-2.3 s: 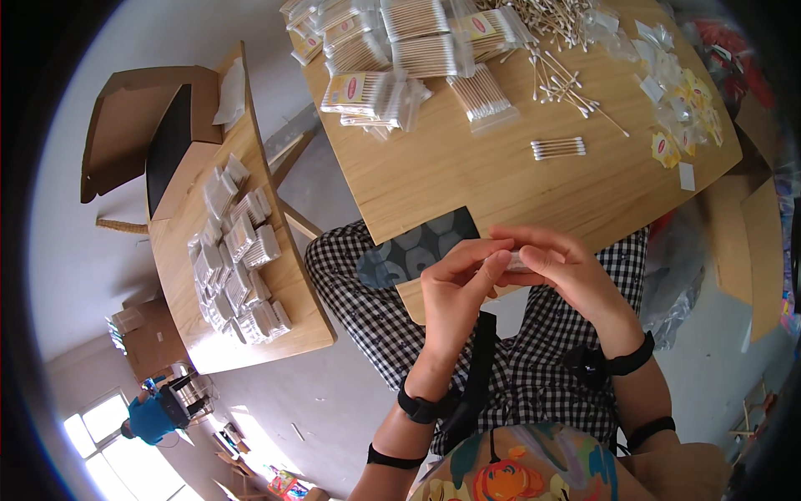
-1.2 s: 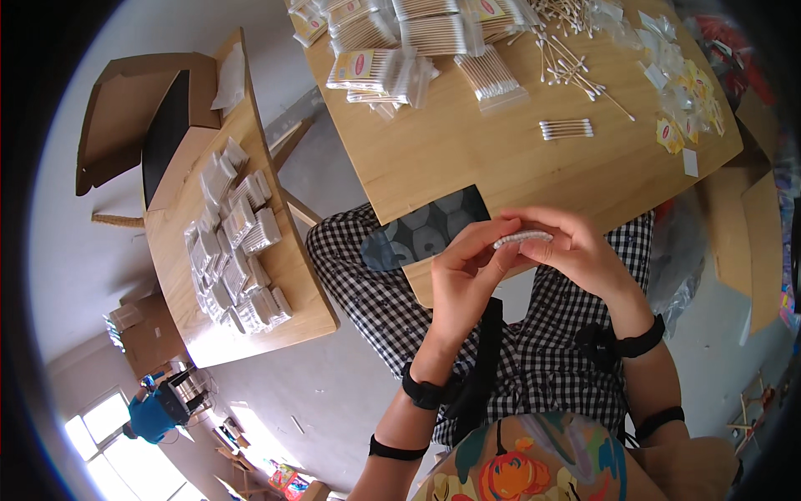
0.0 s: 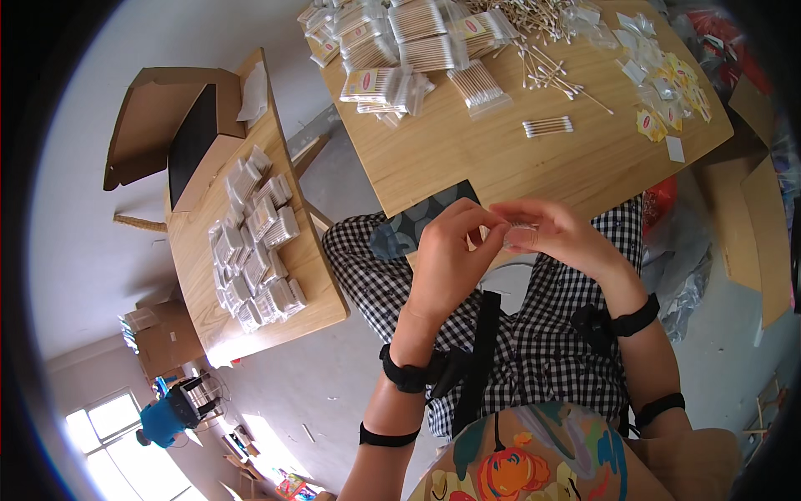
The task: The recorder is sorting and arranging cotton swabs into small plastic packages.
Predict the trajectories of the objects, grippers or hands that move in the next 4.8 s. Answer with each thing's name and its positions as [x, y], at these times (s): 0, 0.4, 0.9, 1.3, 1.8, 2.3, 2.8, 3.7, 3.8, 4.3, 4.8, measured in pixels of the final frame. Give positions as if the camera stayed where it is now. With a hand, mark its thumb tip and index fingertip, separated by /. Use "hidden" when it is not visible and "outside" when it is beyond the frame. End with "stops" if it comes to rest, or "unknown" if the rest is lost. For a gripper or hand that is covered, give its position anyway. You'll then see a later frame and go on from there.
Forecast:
left hand: [504, 230]/[498, 227] [501, 234]/[500, 229] [500, 242]/[498, 233] [495, 245]/[490, 220] [504, 247]/[498, 219] [503, 238]/[500, 220] [495, 234]/[497, 218] [495, 232]/[495, 226] [494, 227]/[491, 223] [502, 271]/[505, 259] [487, 272]/[486, 261]
right hand: [511, 233]/[491, 211] [506, 237]/[490, 214] [506, 238]/[487, 218] [508, 226]/[489, 213] [515, 208]/[492, 214] [514, 214]/[495, 212] [511, 219]/[492, 213] [519, 203]/[494, 218] [521, 201]/[494, 218] [505, 289]/[503, 210] [507, 278]/[508, 221]

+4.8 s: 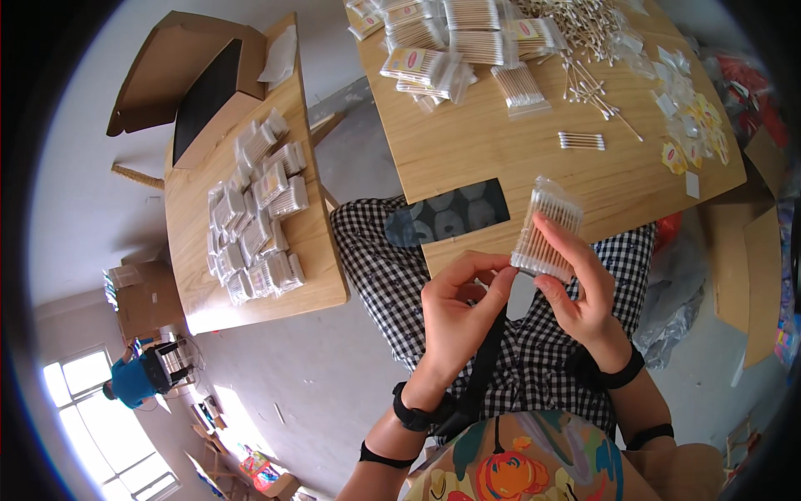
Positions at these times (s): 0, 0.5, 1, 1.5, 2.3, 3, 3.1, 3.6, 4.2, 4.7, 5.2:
clear plastic bag of cotton swabs: [547, 230] [541, 233] [538, 234] [536, 237] [524, 277] [514, 296] [509, 300] [526, 292] [541, 340] [528, 250] [522, 228]
left hand: [509, 274]/[508, 263] [504, 268]/[500, 264] [505, 272]/[495, 280] [501, 286]/[493, 294] [501, 254]/[508, 231] [519, 290]/[522, 258] [526, 292]/[526, 260] [515, 288]/[529, 277] [526, 357]/[546, 323] [495, 227]/[527, 243] [510, 255]/[497, 214]
right hand: [529, 283]/[543, 227] [526, 280]/[537, 224] [517, 283]/[533, 226] [518, 287]/[529, 229] [513, 322]/[503, 297] [510, 348]/[493, 333] [509, 350]/[490, 335] [517, 344]/[502, 328] [524, 381]/[512, 376] [519, 259]/[511, 226] [518, 228]/[508, 211]

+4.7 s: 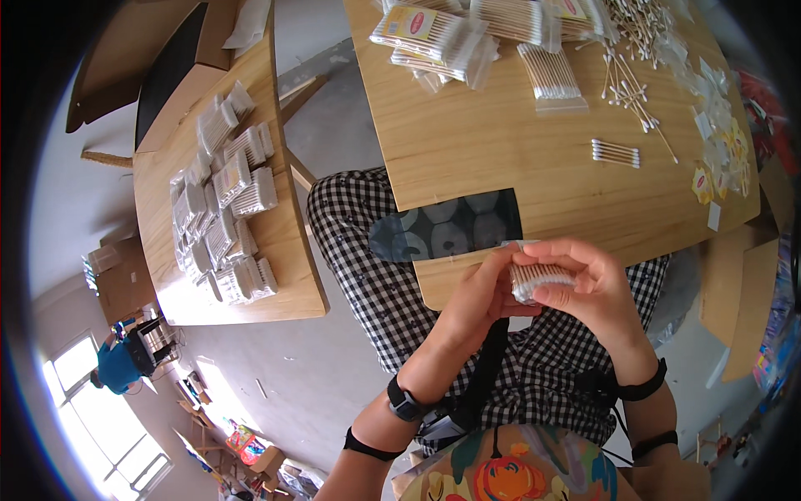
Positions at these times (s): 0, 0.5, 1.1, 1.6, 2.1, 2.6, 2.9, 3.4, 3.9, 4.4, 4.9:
clear plastic bag of cotton swabs: [541, 277] [540, 255] [540, 265] [540, 264] [548, 265] [542, 270] [544, 269] [539, 267] [527, 261] [528, 261] [542, 253]
left hand: [504, 242]/[537, 261] [522, 285]/[512, 236] [523, 267]/[526, 246] [519, 267]/[526, 247] [524, 267]/[527, 259] [516, 276]/[520, 267] [510, 283]/[519, 276] [504, 285]/[518, 267] [508, 278]/[508, 243] [507, 280]/[522, 257] [519, 280]/[530, 266]
right hand: [534, 294]/[526, 249] [536, 256]/[524, 227] [547, 251]/[523, 228] [571, 230]/[522, 227] [534, 275]/[515, 236] [530, 283]/[514, 238] [530, 286]/[513, 238] [525, 280]/[507, 240] [525, 276]/[510, 232] [526, 282]/[512, 232] [539, 274]/[518, 226]

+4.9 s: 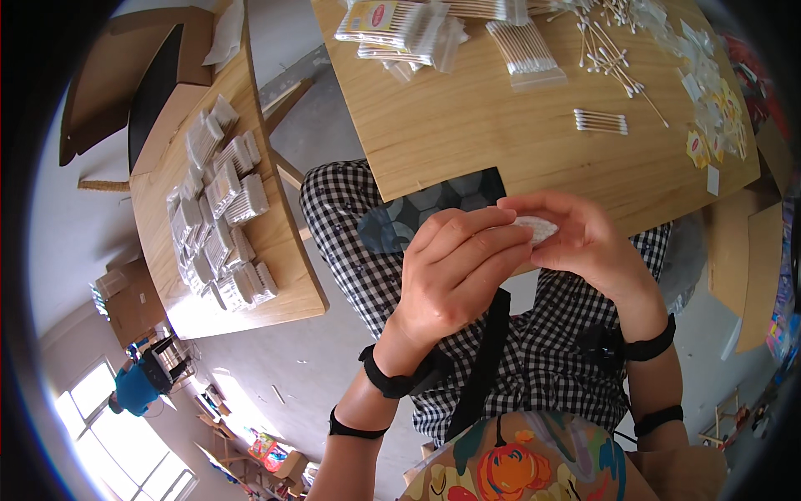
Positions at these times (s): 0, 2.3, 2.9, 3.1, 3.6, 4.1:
clear plastic bag of cotton swabs: [531, 230] [528, 238] [543, 229] [541, 231] [549, 231] [544, 236]
left hand: [509, 260]/[517, 245] [498, 282]/[496, 274] [502, 284]/[500, 270] [506, 280]/[505, 271] [508, 279]/[507, 275] [504, 286]/[502, 291]
right hand: [530, 253]/[504, 206] [513, 283]/[516, 234] [530, 272]/[537, 225] [522, 278]/[532, 232] [525, 278]/[543, 234] [520, 284]/[536, 244]

